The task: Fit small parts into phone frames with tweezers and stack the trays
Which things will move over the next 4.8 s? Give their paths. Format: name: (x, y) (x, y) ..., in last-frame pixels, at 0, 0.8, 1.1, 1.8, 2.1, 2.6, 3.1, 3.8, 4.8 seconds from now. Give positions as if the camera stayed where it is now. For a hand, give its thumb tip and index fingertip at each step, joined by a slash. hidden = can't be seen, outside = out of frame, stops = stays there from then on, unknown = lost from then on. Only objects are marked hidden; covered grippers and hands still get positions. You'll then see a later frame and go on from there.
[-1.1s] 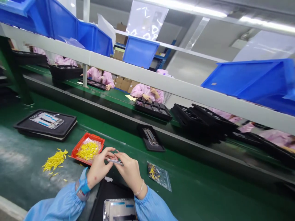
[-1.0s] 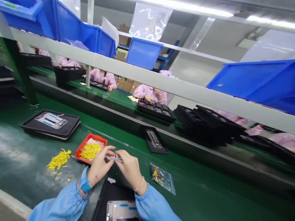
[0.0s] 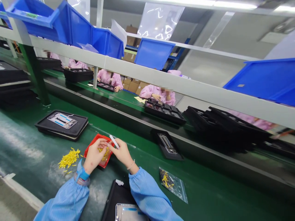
white tweezers: (114, 142) (131, 151) (141, 163) (151, 207) (150, 213) (174, 219) outside outside outside
left hand: (106, 147)/(107, 143) (103, 148)/(107, 144) (117, 154)/(119, 152) (133, 211)/(136, 218) outside outside outside outside outside
right hand: (108, 146)/(108, 146) (122, 152)/(122, 154) (132, 165)/(132, 167) (149, 213)/(144, 206) (150, 217)/outside (176, 211)/(162, 219) outside outside outside

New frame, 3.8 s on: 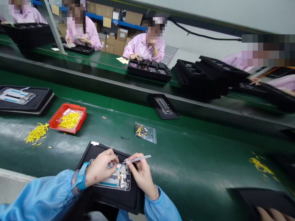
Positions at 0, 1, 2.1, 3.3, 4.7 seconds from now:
white tweezers: (137, 159) (134, 165) (136, 156) (131, 161) (132, 162)
right hand: (128, 161)/(130, 161) (127, 166)/(127, 167) (127, 158)/(133, 155) (123, 161)/(126, 161) (123, 163)/(124, 163)

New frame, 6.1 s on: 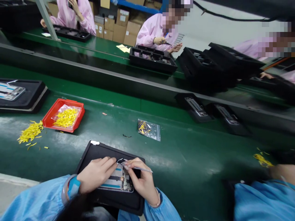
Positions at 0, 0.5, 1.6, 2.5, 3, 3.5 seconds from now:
white tweezers: (137, 168) (136, 164) (131, 167) (153, 169) (164, 171) (170, 174)
left hand: (111, 168)/(117, 164) (111, 167)/(116, 164) (113, 165)/(116, 165) (113, 162)/(116, 163) (107, 163)/(117, 162) (104, 163)/(117, 161)
right hand: (128, 166)/(126, 168) (127, 163)/(127, 165) (125, 166)/(121, 164) (141, 164)/(150, 169) (152, 167)/(159, 166) (163, 172)/(160, 168)

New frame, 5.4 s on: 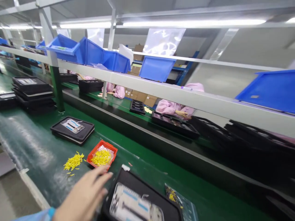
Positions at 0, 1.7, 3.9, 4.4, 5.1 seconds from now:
white tweezers: hidden (156, 203) outside (125, 184) (117, 146)
black foam tray: (73, 128) hidden (122, 220) stops
silver phone frame: (73, 126) hidden outside stops
small part with yellow backing: hidden hidden (132, 179) (125, 171) (106, 148)

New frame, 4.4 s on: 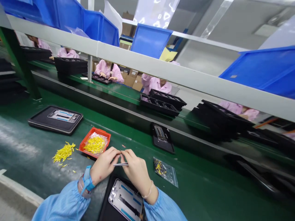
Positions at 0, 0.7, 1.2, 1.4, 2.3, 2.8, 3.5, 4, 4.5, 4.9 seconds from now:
white tweezers: (121, 165) (111, 131) (109, 137) (108, 138) (110, 138) (114, 136) (129, 156) (140, 183) (144, 198) (170, 209)
small part with yellow backing: (120, 153) (99, 135) (101, 137) (102, 138) (103, 138) hidden hidden hidden hidden hidden
left hand: (118, 156)/(123, 157) (95, 137)/(98, 137) (99, 141)/(104, 140) (98, 141)/(103, 139) (100, 141)/(102, 142) (91, 138)/(92, 140) (116, 154)/(114, 150) (131, 177)/(129, 176) (131, 180)/(127, 179) (127, 204)/(132, 211)
right hand: (123, 155)/(119, 155) (103, 135)/(102, 134) (103, 140)/(103, 140) (103, 140)/(102, 140) (105, 140)/(104, 141) (108, 138)/(107, 139) (120, 153)/(119, 157) (131, 176)/(127, 185) (134, 195)/(136, 202) (171, 200)/(159, 205)

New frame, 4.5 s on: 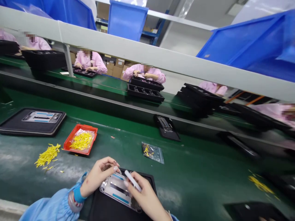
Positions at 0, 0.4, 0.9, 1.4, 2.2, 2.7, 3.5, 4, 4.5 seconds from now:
white tweezers: (133, 180) (156, 184) (155, 182) (151, 183) (147, 183) (146, 185) (152, 182) (145, 182) (144, 181)
left hand: (119, 168)/(117, 168) (119, 189)/(125, 193) (125, 179)/(129, 184) (126, 181)/(129, 185) (126, 181)/(129, 185) (126, 185)/(128, 185) (127, 183)/(128, 185) (123, 179)/(125, 183) (122, 177)/(124, 181)
right hand: (123, 180)/(126, 186) (156, 176)/(147, 183) (147, 181)/(146, 179) (141, 182)/(141, 183) (139, 182)/(138, 183) (139, 184)/(138, 185) (142, 180)/(142, 179) (137, 180)/(136, 180) (135, 179)/(135, 179)

